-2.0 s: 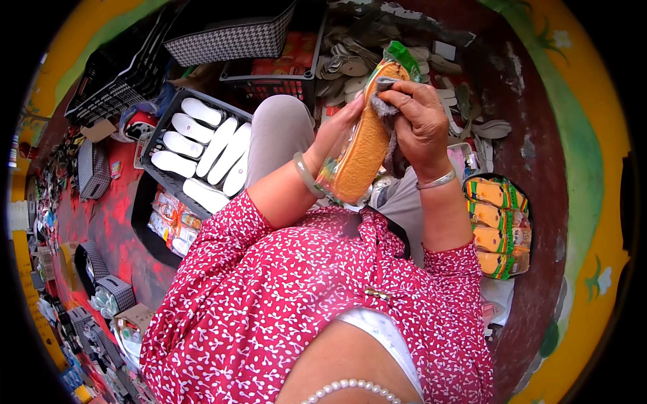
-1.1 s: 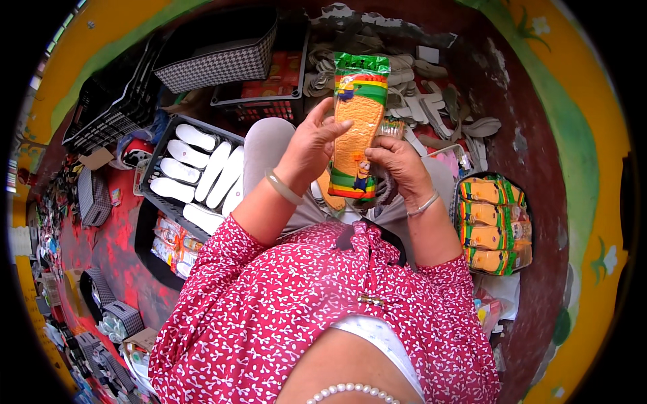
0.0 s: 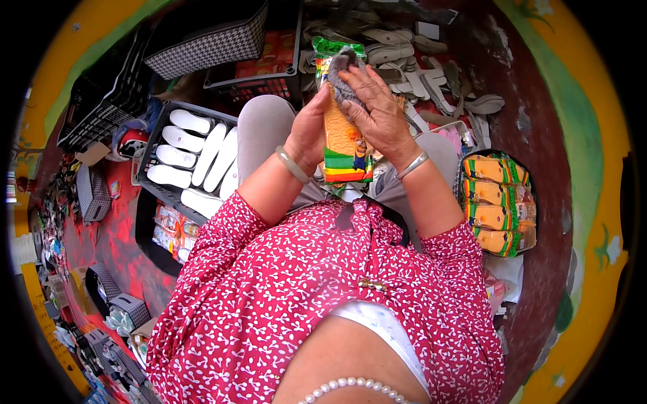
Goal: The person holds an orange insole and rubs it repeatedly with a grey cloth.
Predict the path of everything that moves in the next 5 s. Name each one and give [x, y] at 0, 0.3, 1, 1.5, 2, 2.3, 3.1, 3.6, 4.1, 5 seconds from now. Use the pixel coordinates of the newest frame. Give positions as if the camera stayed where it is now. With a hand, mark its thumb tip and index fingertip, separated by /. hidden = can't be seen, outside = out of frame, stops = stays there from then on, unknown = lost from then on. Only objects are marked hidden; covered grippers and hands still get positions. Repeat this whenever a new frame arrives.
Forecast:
orange insole pack in green-topped wrapper: [344, 116] [322, 103] [367, 127] [320, 100] [376, 139] [403, 150] [533, 229] [513, 246] [515, 242] [510, 243]
grey cloth: [344, 79] [313, 137] [369, 61] [360, 141] [388, 154] [419, 117] [323, 106] [316, 126] [308, 132] [322, 137]
left hand: [324, 82]/[352, 76] [293, 69]/[337, 66] [367, 131]/[375, 99] [301, 103]/[324, 75] [356, 119]/[372, 123] [380, 137]/[384, 137] [301, 63]/[319, 79] [293, 87]/[304, 96] [291, 122]/[307, 101] [314, 108]/[318, 116]
right hand: [346, 102]/[343, 74] [335, 164]/[315, 148] [384, 92]/[375, 67] [381, 159]/[369, 146] [381, 138]/[376, 125] [422, 141]/[428, 114] [527, 237]/[526, 236] [508, 250]/[508, 251] [516, 245]/[527, 250] [502, 235]/[508, 239]

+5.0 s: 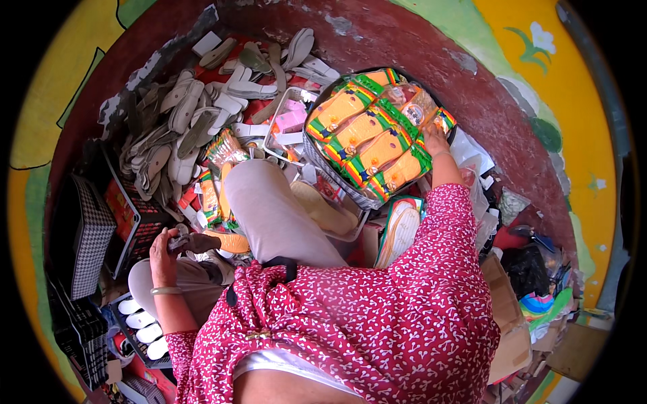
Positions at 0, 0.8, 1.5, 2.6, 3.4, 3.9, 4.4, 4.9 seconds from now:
orange insole pack in green-topped wrapper: [437, 127] [435, 127] [426, 146] stops
orange insole pack in green-topped wrapper: [208, 197] [208, 197] [208, 197] [215, 207] [86, 247] [100, 292] [101, 308] [95, 298]
grey cloth: [190, 241] [183, 242] [205, 182] [185, 199] [196, 182] [160, 222] [121, 268] [103, 320]
left hand: [164, 232]/[174, 231] [156, 229]/[168, 226] [129, 172]/[141, 152] [226, 217]/[208, 211] [81, 259]/[99, 209] [91, 281]/[93, 254] [92, 299]/[94, 268] [94, 292]/[90, 269]
right hand: [423, 127]/[434, 123] [438, 111]/[447, 104] [202, 137]/[194, 147] [179, 183]/[189, 177] [189, 147]/[181, 147] [145, 185]/[134, 174] [87, 229]/[86, 231] [119, 326]/[99, 326]

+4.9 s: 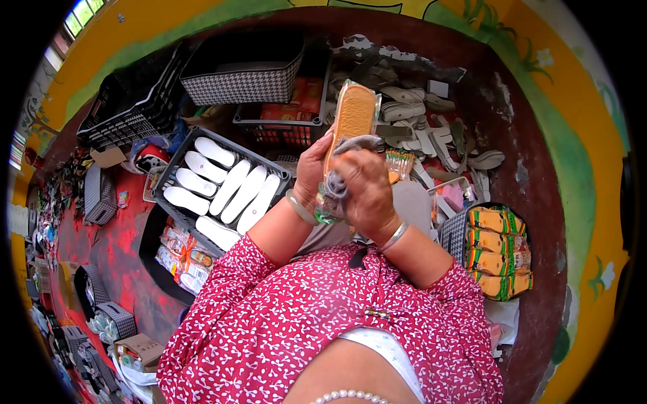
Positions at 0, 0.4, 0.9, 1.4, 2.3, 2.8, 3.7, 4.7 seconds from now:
orange insole pack in green-topped wrapper: [351, 141] [370, 158] [372, 155] [382, 175] [385, 186] [387, 194] [392, 205] [381, 185]
grey cloth: [346, 162] [367, 170] [375, 178] [398, 159] [406, 172] [411, 169] [442, 176] [456, 175]
left hand: [329, 130]/[356, 121] [352, 146]/[378, 143] [368, 143]/[380, 124] [380, 156]/[392, 135] [394, 167]/[404, 149] [399, 180]/[411, 169] [404, 191]/[405, 190] [386, 188]/[391, 176]
right hand: [346, 182]/[338, 158] [363, 188]/[364, 154] [383, 188]/[379, 156] [405, 159]/[417, 127] [409, 159]/[413, 132] [422, 151]/[426, 127] [435, 175]/[433, 166] [484, 157]/[471, 154]

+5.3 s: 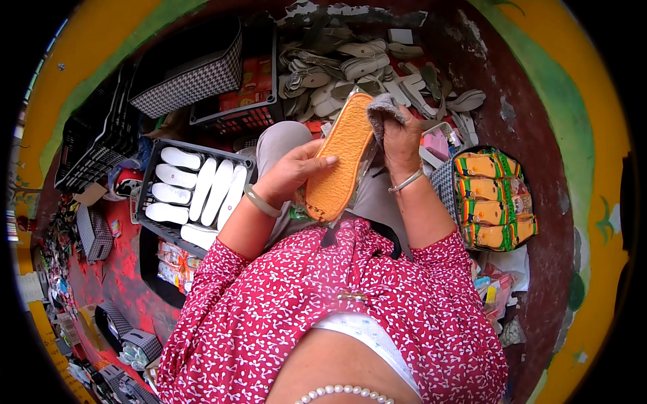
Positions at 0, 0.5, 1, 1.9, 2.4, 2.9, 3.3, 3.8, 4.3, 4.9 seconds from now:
orange insole pack in green-topped wrapper: [339, 159] [330, 146] [342, 143] [332, 130] [334, 134] [332, 141] [280, 107] [324, 117] [292, 102] [352, 126]
grey cloth: [383, 113] [392, 129] [372, 111] [372, 134] [349, 134] [367, 150] [395, 140] [343, 146] [339, 180] [399, 153]
left hand: [337, 159]/[349, 148] [323, 146]/[335, 134] [337, 142]/[345, 133] [323, 133]/[330, 122] [325, 139]/[332, 127] [321, 136]/[332, 128] [276, 110]/[283, 99] [322, 123]/[326, 112] [288, 105]/[295, 95] [313, 147]/[304, 135]
right hand: [380, 106]/[374, 102] [414, 95]/[396, 96] [366, 106]/[354, 107] [380, 114]/[362, 114] [343, 135]/[341, 128] [360, 139]/[351, 140] [406, 106]/[380, 102] [334, 136]/[330, 130] [331, 163]/[323, 160] [387, 151]/[381, 155]

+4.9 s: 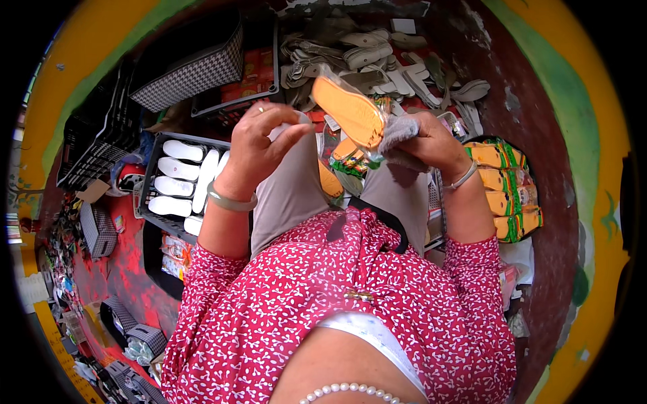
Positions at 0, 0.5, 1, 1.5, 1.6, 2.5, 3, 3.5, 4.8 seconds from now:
orange insole pack in green-topped wrapper: [350, 113] [373, 163] [352, 174] [313, 144] [319, 146] [345, 164] [329, 151] [336, 149] [323, 138]
grey cloth: [400, 141] [401, 169] [418, 166] [387, 133] [378, 137] [399, 132] [409, 130] [379, 140] [371, 79]
left hand: [309, 136]/[300, 124] [375, 181]/[382, 158] [344, 181]/[340, 169] [329, 108]/[334, 104] [338, 109]/[342, 104] [371, 148]/[370, 140] [340, 118]/[344, 109] [354, 124]/[360, 97] [310, 80]/[335, 90]
right hand: [388, 139]/[381, 144] [408, 170]/[409, 166] [424, 162]/[423, 160] [420, 119]/[389, 106] [402, 127]/[375, 114] [401, 113]/[402, 93] [437, 108]/[423, 103] [393, 131]/[379, 108] [379, 73]/[374, 49]

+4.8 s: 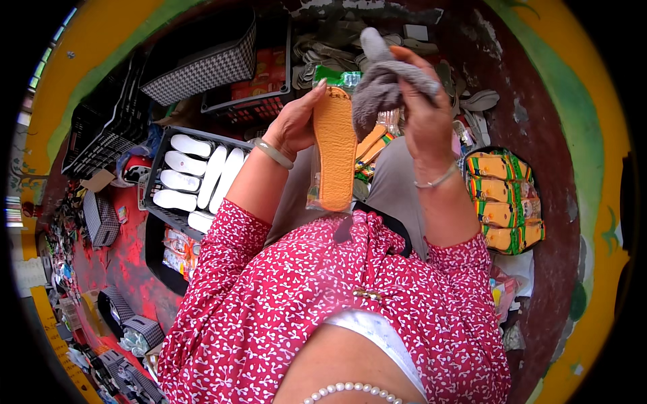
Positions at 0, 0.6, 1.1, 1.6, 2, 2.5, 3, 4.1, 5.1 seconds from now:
orange insole pack in green-topped wrapper: [335, 141] [338, 152] [341, 165] [346, 161] [346, 161] [350, 160] [349, 158] [338, 147] [347, 174]
grey cloth: [386, 86] [328, 162] [334, 130] [345, 118] [325, 145] [384, 121] [400, 145] [415, 128] [361, 131]
left hand: [324, 83]/[349, 94] [313, 102]/[348, 116] [297, 103]/[341, 106] [317, 110]/[354, 111] [314, 112]/[348, 116] [331, 125]/[356, 123] [332, 135]/[366, 135] [335, 140]/[356, 113] [368, 177]/[387, 132]
right hand: [395, 80]/[391, 56] [336, 194]/[321, 167] [333, 168]/[325, 134] [339, 137]/[343, 99] [338, 162]/[322, 135] [383, 118]/[379, 106] [417, 129]/[409, 124] [425, 132]/[425, 108] [366, 136]/[359, 97]

